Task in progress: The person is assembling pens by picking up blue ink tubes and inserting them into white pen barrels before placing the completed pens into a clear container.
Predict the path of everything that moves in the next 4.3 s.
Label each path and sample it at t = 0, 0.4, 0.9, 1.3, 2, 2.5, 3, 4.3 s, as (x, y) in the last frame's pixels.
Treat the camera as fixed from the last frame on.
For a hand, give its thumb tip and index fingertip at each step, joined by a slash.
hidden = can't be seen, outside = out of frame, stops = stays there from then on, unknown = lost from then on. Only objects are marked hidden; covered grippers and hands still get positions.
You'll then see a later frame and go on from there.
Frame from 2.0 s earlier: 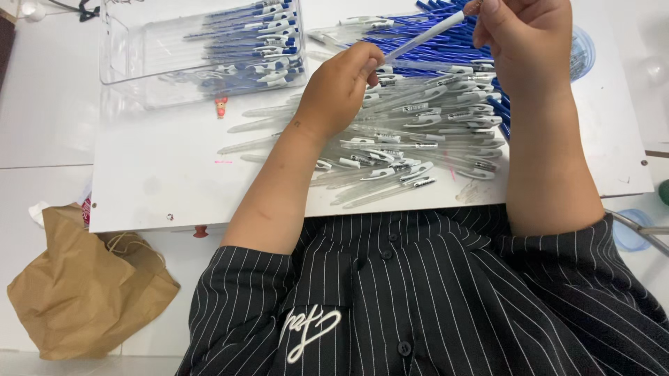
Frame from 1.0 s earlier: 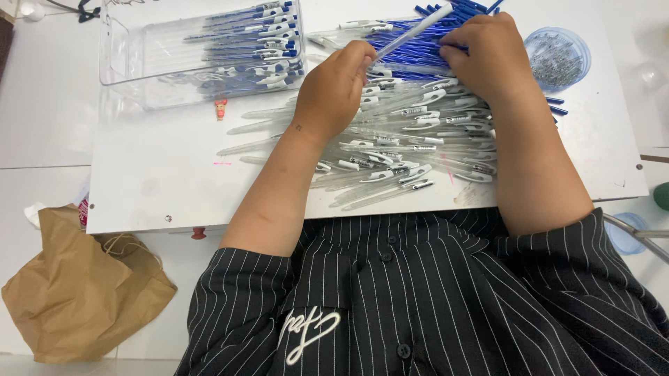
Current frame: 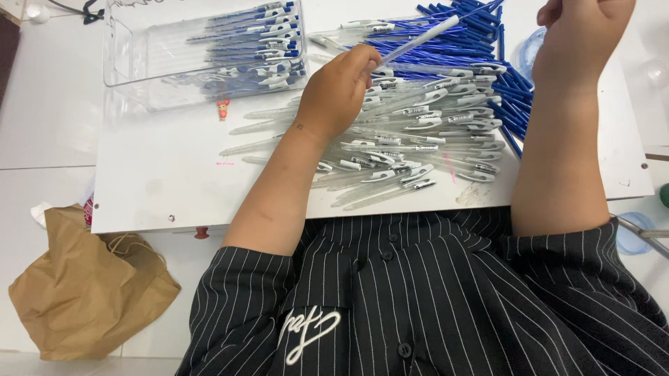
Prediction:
clear pen barrel with white clip: (412, 44) (413, 42) (408, 44) (402, 29) (410, 44) (411, 50) (407, 47) (220, 37)
blue ink tube: (468, 15) (409, 45) (402, 47) (395, 34) (401, 48) (400, 54) (398, 51) hidden
dark blue pen plunger: hidden hidden hidden (521, 4) (479, 14) (459, 29) (459, 24) hidden
left hand: (366, 68)/(377, 66) (369, 65)/(379, 67) (365, 66)/(373, 61) (358, 58)/(368, 56) (366, 59)/(377, 60) (368, 60)/(375, 66) (364, 60)/(371, 66) (351, 81)/(356, 70)

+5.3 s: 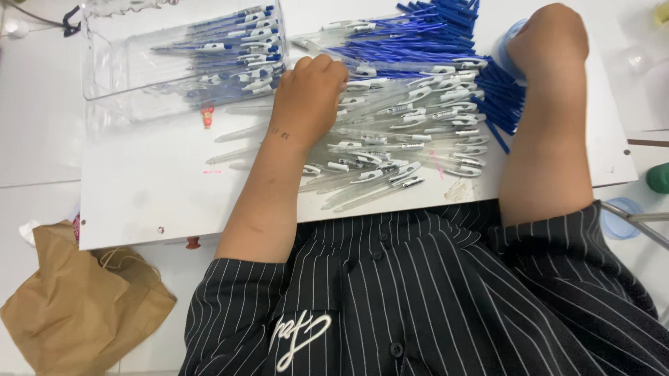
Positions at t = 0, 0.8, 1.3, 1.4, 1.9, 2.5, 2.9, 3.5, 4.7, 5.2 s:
left hand: (336, 85)/(339, 88) (352, 69)/(353, 67) (355, 70)/(361, 71) (356, 71)/(360, 73) (346, 62)/(348, 63) (341, 62)/(345, 64) (341, 61)/(345, 65) (342, 61)/(345, 60) (344, 67)/(344, 68) (347, 68)/(346, 71)
right hand: (525, 39)/(528, 45) outside (397, 57)/(393, 55) (393, 60)/(387, 55) (416, 45)/(414, 39) (452, 13)/(441, 14) (456, 8)/(444, 12) (445, 20)/(449, 23) (503, 61)/(494, 61) (497, 54)/(497, 65)

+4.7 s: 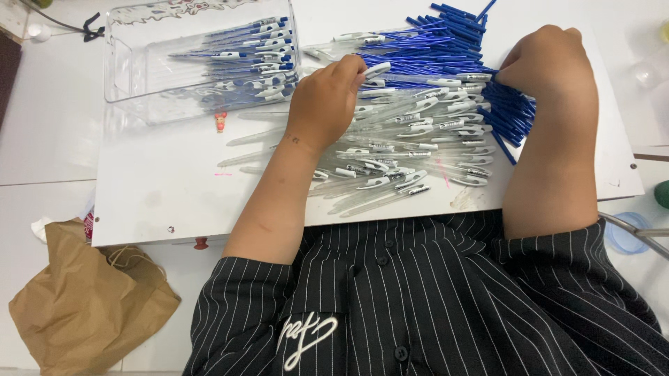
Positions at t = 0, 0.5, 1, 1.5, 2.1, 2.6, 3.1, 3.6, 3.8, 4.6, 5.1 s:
clear pen barrel with white clip: (367, 73) (369, 75) (369, 72) (371, 75) (370, 74) (376, 85) (375, 88) (371, 77) (369, 82) stops
dark blue pen plunger: hidden (488, 59) (494, 44) (417, 55) (406, 59) (404, 76) (407, 67) (410, 59) (411, 55) hidden hidden
left hand: (357, 77)/(357, 78) (360, 78)/(359, 81) (361, 77)/(361, 77) (363, 78)/(368, 81) (362, 75)/(367, 77) (371, 88)/(375, 87) (368, 90)/(372, 94) (364, 84)/(375, 81) (360, 94)/(380, 79) stops
right hand: (514, 74)/(504, 74) (509, 67)/(508, 78) (491, 52)/(499, 51) (435, 46)/(423, 50) (419, 61)/(412, 55) (410, 75)/(405, 72) (400, 80)/(391, 72) (424, 55)/(424, 64) (427, 52)/(423, 53) (411, 59)/(412, 70) (412, 57)/(413, 75)

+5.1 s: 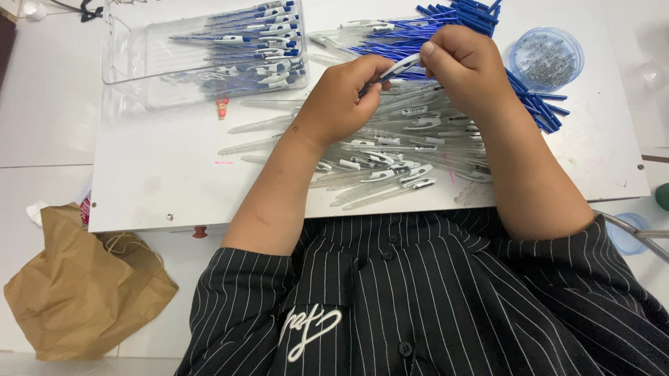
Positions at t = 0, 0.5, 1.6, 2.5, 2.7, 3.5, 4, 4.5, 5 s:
clear pen barrel with white clip: (383, 76) (387, 80) (218, 38) stops
clear pen barrel with white clip: hidden hidden hidden (375, 71) (377, 72) (388, 69) (391, 75) (385, 65) (387, 70)
left hand: (375, 87)/(395, 70) (378, 91)/(403, 74) (355, 79)/(367, 66) (361, 75)/(364, 74) (363, 78)/(368, 76) (375, 77)/(389, 67) (380, 84)/(392, 73) (373, 76)/(382, 68) (373, 80)/(383, 71)
right hand: (427, 47)/(426, 66) (426, 42)/(436, 83) outside/(544, 16) (524, 53)/(525, 45) (530, 48)/(527, 45) (449, 40)/(448, 42) (433, 55)/(431, 55) (435, 52)/(438, 50) (436, 55)/(437, 53)

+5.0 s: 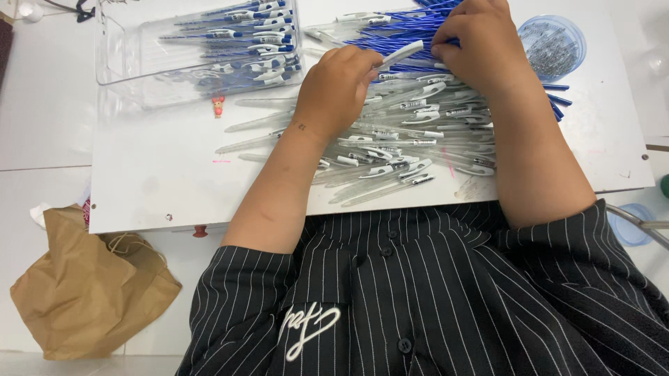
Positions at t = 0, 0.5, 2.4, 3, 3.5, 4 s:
blue ink tube: hidden hidden hidden hidden (442, 26) (390, 62)
right hand: (435, 46)/(435, 44) (440, 46)/(438, 38) (497, 28)/(500, 31) (472, 36)/(477, 36) (463, 22)/(458, 20) (426, 47)/(417, 44)

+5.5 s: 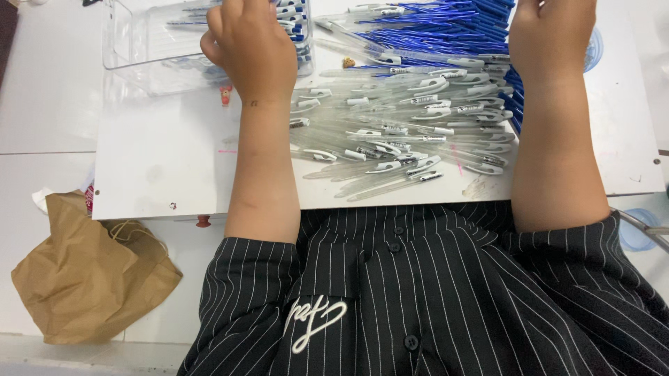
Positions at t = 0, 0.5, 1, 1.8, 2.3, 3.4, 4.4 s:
clear pen barrel with white clip: hidden hidden hidden (367, 70) (369, 70) (368, 70) (387, 62)
left hand: (263, 17)/(270, 7) (264, 19)/(267, 5) (337, 78)/(356, 76) (347, 74)/(352, 80) (338, 75)/(350, 82) (352, 72)/(349, 79) (376, 58)/(381, 59)

